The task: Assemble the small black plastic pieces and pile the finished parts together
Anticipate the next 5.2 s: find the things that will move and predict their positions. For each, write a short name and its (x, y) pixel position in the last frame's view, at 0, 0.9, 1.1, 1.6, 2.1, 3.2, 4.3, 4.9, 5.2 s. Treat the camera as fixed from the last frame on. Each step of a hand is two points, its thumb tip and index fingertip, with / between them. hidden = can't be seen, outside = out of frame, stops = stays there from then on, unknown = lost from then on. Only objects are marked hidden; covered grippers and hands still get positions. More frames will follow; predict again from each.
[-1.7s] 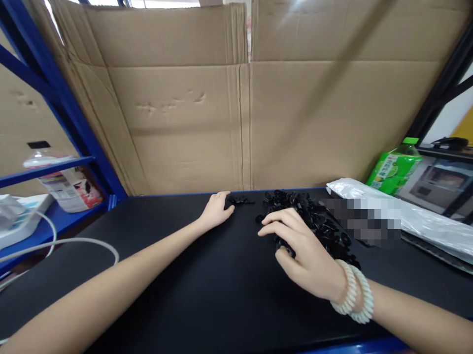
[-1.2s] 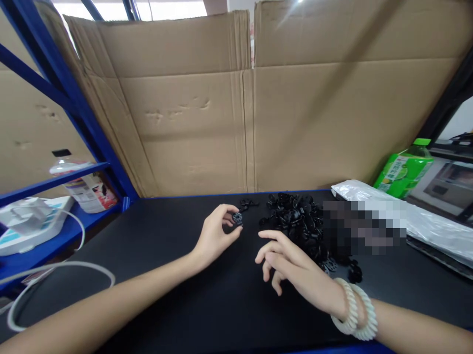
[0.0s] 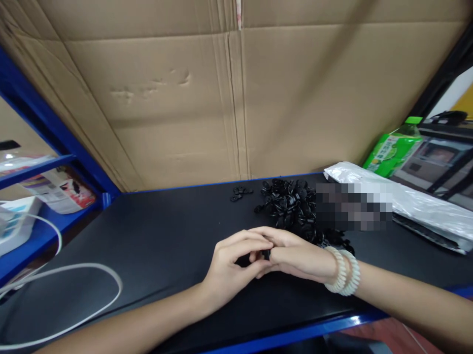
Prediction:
small black plastic piece: hidden hidden hidden (236, 193) (234, 197) (247, 226) (255, 248) (254, 225) hidden
left hand: (270, 259)/(276, 249) (260, 264)/(271, 258) (257, 254)/(264, 251) (238, 225)/(243, 211) (240, 199)/(237, 193) (249, 232)/(253, 220) (260, 253)/(269, 252) (246, 230)/(250, 229) (238, 212)/(242, 203)
right hand: (266, 263)/(248, 243) (279, 276)/(255, 255) (279, 269)/(251, 242) (298, 219)/(268, 208) (240, 346)/(205, 328) (247, 224)/(246, 226) (259, 255)/(241, 243) (266, 246)/(244, 226) (287, 194)/(270, 174)

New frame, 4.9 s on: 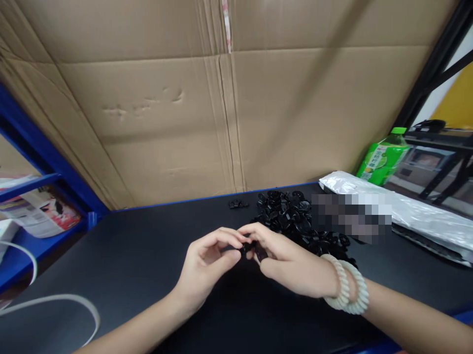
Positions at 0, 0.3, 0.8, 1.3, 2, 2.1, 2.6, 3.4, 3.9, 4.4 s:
small black plastic piece: hidden hidden (244, 209) (248, 209) (257, 256) (259, 267) (261, 275) (261, 281) (257, 260) hidden
left hand: (241, 254)/(245, 253) (233, 230)/(237, 220) (243, 202)/(244, 196) (257, 210)/(258, 202) (258, 268)/(257, 251) (263, 276)/(264, 261) (266, 277)/(275, 269) (268, 285)/(276, 281) (244, 271)/(254, 285) (260, 268)/(251, 227)
right hand: (263, 271)/(238, 249) (283, 210)/(265, 190) (289, 201)/(274, 196) (290, 202)/(275, 199) (258, 263)/(246, 254) (264, 271)/(244, 259) (265, 284)/(256, 275) (268, 292)/(252, 274) (271, 278)/(244, 258) (286, 207)/(264, 199)

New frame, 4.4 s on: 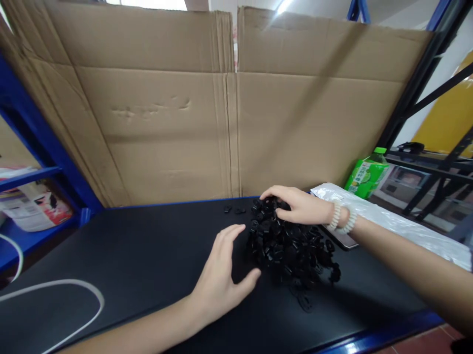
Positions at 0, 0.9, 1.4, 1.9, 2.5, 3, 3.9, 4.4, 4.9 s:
small black plastic piece: (240, 210) (240, 210) (237, 205) (235, 200) (249, 267) (251, 272) (253, 274) (255, 283) (254, 278)
pile of black plastic parts: (287, 246) (287, 237) (281, 228) stops
right hand: (279, 212)/(259, 203) (300, 237)/(299, 210) (309, 227)/(310, 203) (315, 351)/outside (257, 283)/(243, 260) (254, 281)/(253, 280) (264, 291)/(236, 258) (260, 296)/(234, 256) (253, 283)/(236, 259)

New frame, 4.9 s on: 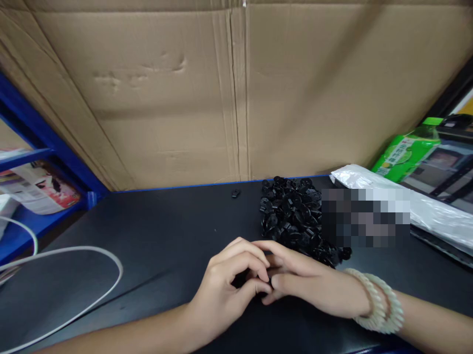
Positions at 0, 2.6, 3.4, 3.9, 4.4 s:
small black plastic piece: (235, 194) (263, 252) (276, 277) (276, 289) (274, 277)
left hand: (269, 279)/(269, 287) (263, 258)/(262, 242) (270, 279)/(284, 271) (273, 290)/(285, 282) (258, 276)/(271, 272)

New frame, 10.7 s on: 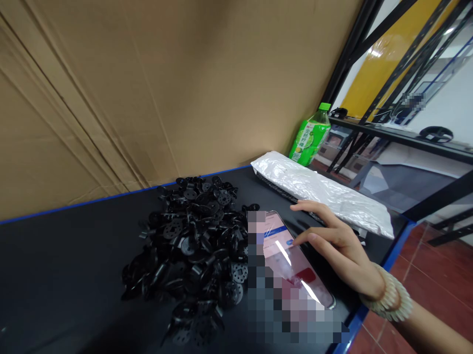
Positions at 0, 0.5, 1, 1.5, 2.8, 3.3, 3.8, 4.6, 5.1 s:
right hand: (310, 234)/(295, 248) (311, 231)/(294, 230) (294, 320)/(307, 247) (293, 295)/(313, 237) unknown

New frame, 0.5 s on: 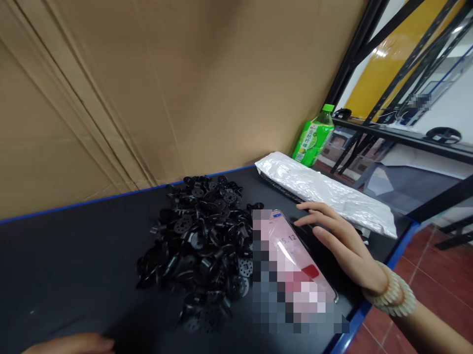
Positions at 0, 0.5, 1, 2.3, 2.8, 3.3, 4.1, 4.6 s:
right hand: (314, 229)/(298, 227) (297, 312)/(310, 244) (296, 289)/(316, 234) unknown

